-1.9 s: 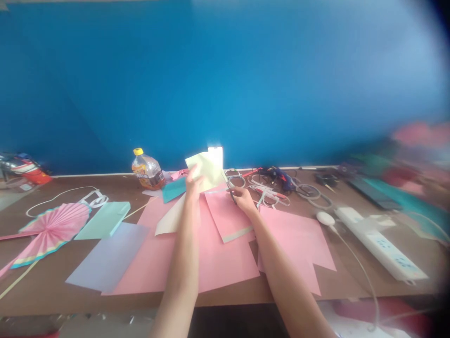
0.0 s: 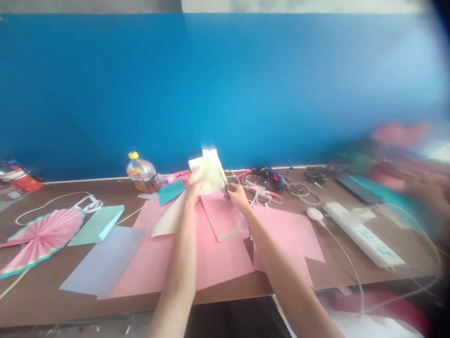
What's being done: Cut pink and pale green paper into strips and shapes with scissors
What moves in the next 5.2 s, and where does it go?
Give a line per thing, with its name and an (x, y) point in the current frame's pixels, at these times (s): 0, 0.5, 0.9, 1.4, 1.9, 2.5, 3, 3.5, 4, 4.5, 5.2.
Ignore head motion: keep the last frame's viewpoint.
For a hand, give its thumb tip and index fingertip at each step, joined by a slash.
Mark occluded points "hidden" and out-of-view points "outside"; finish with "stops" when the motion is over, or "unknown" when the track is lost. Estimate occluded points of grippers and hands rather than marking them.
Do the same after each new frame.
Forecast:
pale green paper sheet: (207, 174) (207, 170) (208, 167) (213, 173) (213, 173) (217, 174) (221, 174) (223, 177) (223, 176) (229, 174) (231, 169)
dark-handled scissors: (226, 187) (228, 180) (228, 175) (231, 178) (229, 177) (233, 177) (235, 175) (238, 174) (239, 170) (244, 166) (243, 161)
right hand: (222, 190)/(223, 189) (224, 185)/(222, 183) (224, 181)/(224, 179) (228, 182)/(227, 180) (226, 181)/(225, 180) (230, 178)/(228, 178) (231, 177)/(230, 176) (234, 175)/(233, 172) (236, 175)/(236, 170) (240, 170)/(240, 164) (239, 166)/(240, 162)

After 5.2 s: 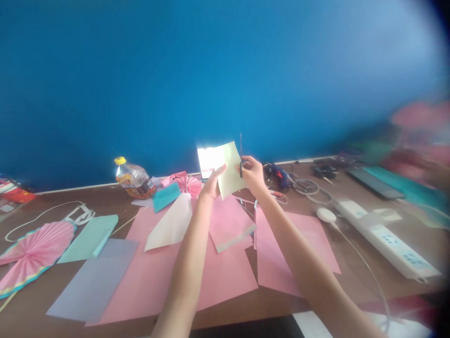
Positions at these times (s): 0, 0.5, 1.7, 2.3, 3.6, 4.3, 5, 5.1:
pale green paper sheet: (228, 169) (227, 163) (202, 157) stops
dark-handled scissors: (241, 160) (241, 159) (229, 176) stops
left hand: (226, 165)/(234, 165) (232, 167)/(226, 163) (205, 159)/(201, 157) (204, 159)/(201, 157) stops
right hand: (237, 166)/(238, 161) (237, 165)/(237, 160) (229, 183)/(227, 177) (230, 183)/(227, 179) (231, 186)/(227, 182) stops

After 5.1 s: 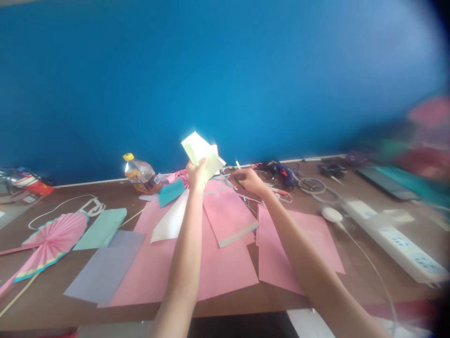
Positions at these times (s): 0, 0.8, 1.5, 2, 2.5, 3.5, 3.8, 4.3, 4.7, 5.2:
pale green paper sheet: (203, 154) (209, 154) (214, 156) (216, 156) (218, 157) (220, 161) (224, 163) (226, 165) (229, 167) (233, 173)
dark-handled scissors: (231, 176) (235, 173) (234, 171) (234, 171) (234, 169) (235, 169) (237, 168) (238, 168) (240, 166) (245, 169)
left hand: (208, 157)/(202, 154) (213, 158)/(208, 155) (219, 160)/(214, 157) (220, 161)/(216, 158) (222, 162)/(218, 159) (226, 166)/(223, 162) (230, 167)/(226, 164) (231, 169)/(228, 166) (235, 171)/(232, 168) (238, 177)/(235, 172)
right hand: (235, 182)/(230, 180) (240, 181)/(231, 177) (235, 179)/(232, 175) (234, 178)/(232, 176) (234, 178)/(231, 174) (239, 178)/(233, 173) (241, 177)/(234, 171) (241, 177)/(235, 170) (243, 176)/(237, 169) (243, 173)/(239, 167)

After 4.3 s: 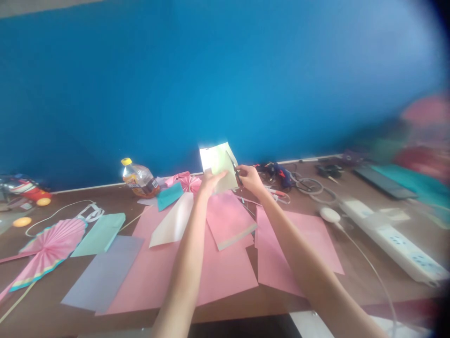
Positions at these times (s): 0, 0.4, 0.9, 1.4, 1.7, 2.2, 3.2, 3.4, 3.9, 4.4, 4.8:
pale green paper sheet: (224, 167) (227, 170) (231, 175) (217, 169) (209, 165) stops
left hand: (229, 172)/(226, 168) (232, 174)/(230, 170) (236, 180)/(233, 174) (219, 170)/(216, 166) (212, 165)/(210, 161) (208, 165)/(206, 162) stops
right hand: (240, 179)/(233, 173) (241, 178)/(235, 172) (241, 175)/(237, 169) (236, 176)/(235, 171) (233, 182)/(231, 176) (234, 183)/(230, 179) stops

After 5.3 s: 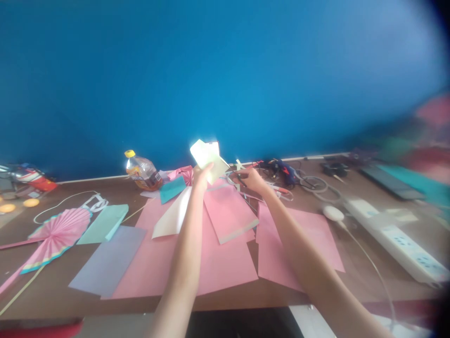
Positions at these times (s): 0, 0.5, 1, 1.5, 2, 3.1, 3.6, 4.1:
pale green paper sheet: (210, 161) (214, 162) (217, 164) (217, 165) (217, 164) (215, 166) (215, 167) (219, 169)
left hand: (213, 164)/(209, 160) (217, 164)/(213, 162) (221, 168)/(217, 164) (220, 167)/(217, 163) (219, 166)/(216, 162) (218, 165)/(214, 161) (216, 166)/(209, 163) (221, 168)/(216, 165)

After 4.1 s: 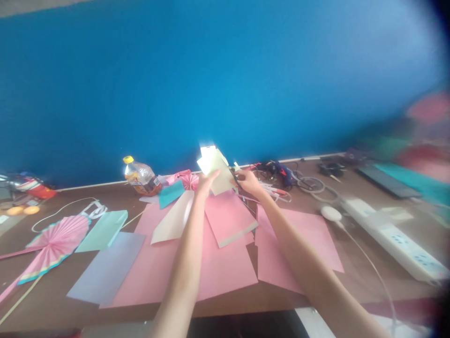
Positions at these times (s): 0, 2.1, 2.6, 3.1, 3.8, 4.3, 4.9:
pale green paper sheet: (217, 172) (219, 173) (222, 177) (225, 180) (225, 180) (220, 178) (173, 178)
dark-handled scissors: (235, 176) (235, 176) (235, 176) (235, 176) (235, 175) (232, 175) (242, 168)
left hand: (219, 171)/(214, 168) (218, 172)/(214, 169) (219, 171)/(214, 168) (221, 174)/(217, 170) (221, 173)/(217, 170) (217, 171)/(213, 169) (171, 173)/(151, 166)
right hand: (232, 181)/(231, 179) (232, 181)/(230, 177) (231, 182)/(230, 177) (231, 181)/(230, 176) (230, 181)/(229, 177) (229, 181)/(229, 177) (239, 175)/(239, 171)

